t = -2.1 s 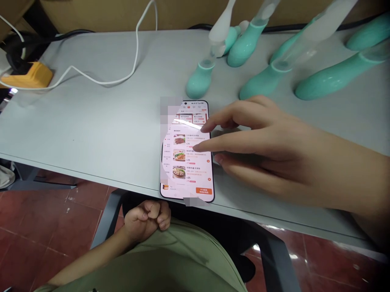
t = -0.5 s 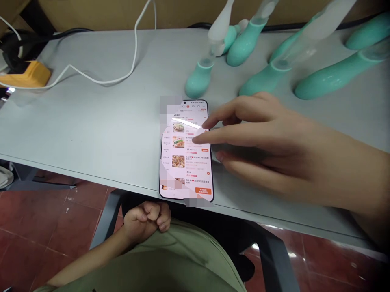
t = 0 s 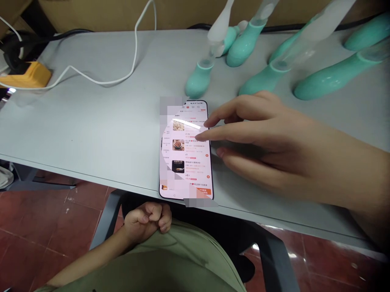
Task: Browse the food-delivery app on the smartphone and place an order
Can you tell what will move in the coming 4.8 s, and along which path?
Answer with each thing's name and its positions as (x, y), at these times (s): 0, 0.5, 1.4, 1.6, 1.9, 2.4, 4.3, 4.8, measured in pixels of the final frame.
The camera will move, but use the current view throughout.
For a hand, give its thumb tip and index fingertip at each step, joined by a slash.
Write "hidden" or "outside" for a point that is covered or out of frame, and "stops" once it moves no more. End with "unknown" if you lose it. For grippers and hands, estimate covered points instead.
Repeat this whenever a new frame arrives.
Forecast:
left hand: (145, 223)/(147, 219) (158, 222)/(152, 228) (164, 230)/(160, 230) (162, 226)/(158, 230) (165, 227)/(158, 234) (163, 226)/(157, 233) (160, 221)/(153, 235) (158, 219)/(155, 237)

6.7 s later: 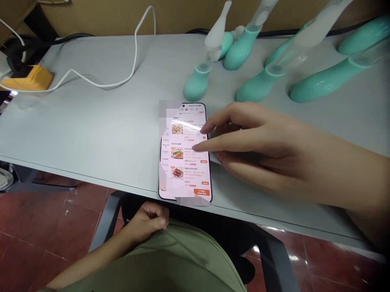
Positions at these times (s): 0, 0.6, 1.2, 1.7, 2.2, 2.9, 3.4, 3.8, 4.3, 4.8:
left hand: (163, 219)/(156, 226) (169, 215)/(171, 231) (174, 217)/(171, 217) (172, 218)/(166, 217) (163, 205)/(160, 225) (168, 206)/(163, 218) (170, 215)/(166, 218) (163, 210)/(162, 226) (156, 203)/(159, 227) (164, 212)/(159, 228)
right hand: (225, 150)/(196, 152) (226, 149)/(193, 138) (225, 143)/(201, 149) (225, 143)/(201, 148) (223, 151)/(195, 156) (224, 159)/(186, 162) (227, 144)/(201, 150) (225, 146)/(203, 157) (224, 146)/(202, 157) (222, 139)/(201, 140)

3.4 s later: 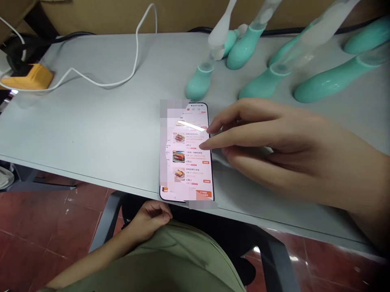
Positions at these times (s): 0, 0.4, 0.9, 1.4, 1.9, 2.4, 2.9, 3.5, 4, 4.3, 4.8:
left hand: (170, 216)/(166, 219) (163, 210)/(162, 227) (156, 204)/(159, 228) (164, 213)/(159, 229) (158, 204)/(158, 231) (161, 205)/(165, 231) (170, 223)/(167, 231) (172, 221)/(171, 223) (170, 219)/(163, 221) (170, 218)/(163, 221) (168, 216)/(163, 220)
right hand: (229, 145)/(202, 151) (227, 148)/(205, 158) (226, 147)/(203, 159) (224, 140)/(202, 141) (221, 142)/(201, 136) (219, 142)/(201, 132) (218, 138)/(196, 120) (219, 147)/(199, 138) (216, 142)/(196, 124) (215, 139)/(195, 114) (215, 157)/(193, 150)

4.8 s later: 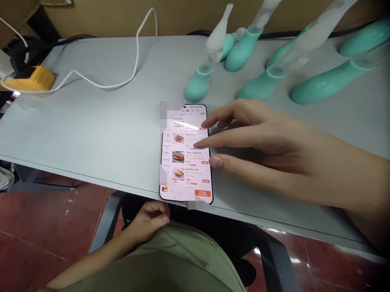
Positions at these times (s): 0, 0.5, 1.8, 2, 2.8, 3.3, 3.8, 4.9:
right hand: (215, 157)/(193, 150) (215, 152)/(193, 138) (216, 149)/(194, 138) (215, 150)/(193, 138) (217, 148)/(193, 137) (219, 148)/(194, 134) (221, 148)/(195, 134) (227, 155)/(198, 163)

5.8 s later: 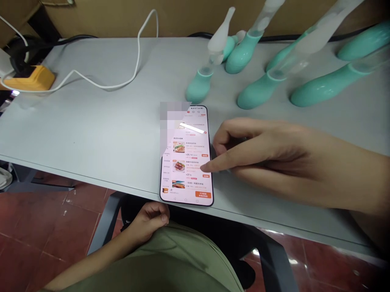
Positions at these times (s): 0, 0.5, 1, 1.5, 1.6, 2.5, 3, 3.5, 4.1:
left hand: (167, 215)/(163, 221) (168, 214)/(162, 224) (172, 221)/(168, 229) (170, 227)/(163, 230) (168, 215)/(162, 230) (170, 218)/(167, 229) (173, 226)/(159, 227) (173, 224)/(147, 222) (168, 226)/(142, 223)
right hand: (228, 160)/(199, 179) (227, 161)/(196, 171) (225, 165)/(196, 172) (222, 187)/(186, 193) (217, 204)/(174, 204) (221, 156)/(193, 156) (220, 159)/(192, 160) (223, 155)/(193, 149) (228, 143)/(200, 135)

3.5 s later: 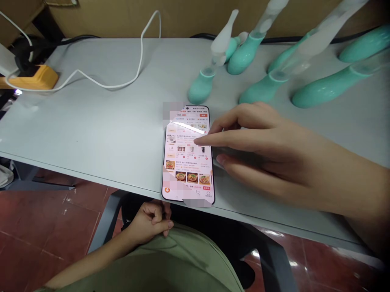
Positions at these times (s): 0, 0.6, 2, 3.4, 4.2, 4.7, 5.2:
left hand: (174, 223)/(148, 220) (169, 224)/(143, 221) (165, 224)/(144, 222) (174, 222)/(148, 222) (175, 226)/(148, 222) (172, 223)/(147, 221) (160, 226)/(149, 228)
right hand: (225, 154)/(195, 148) (231, 142)/(202, 134) (226, 152)/(196, 146) unknown

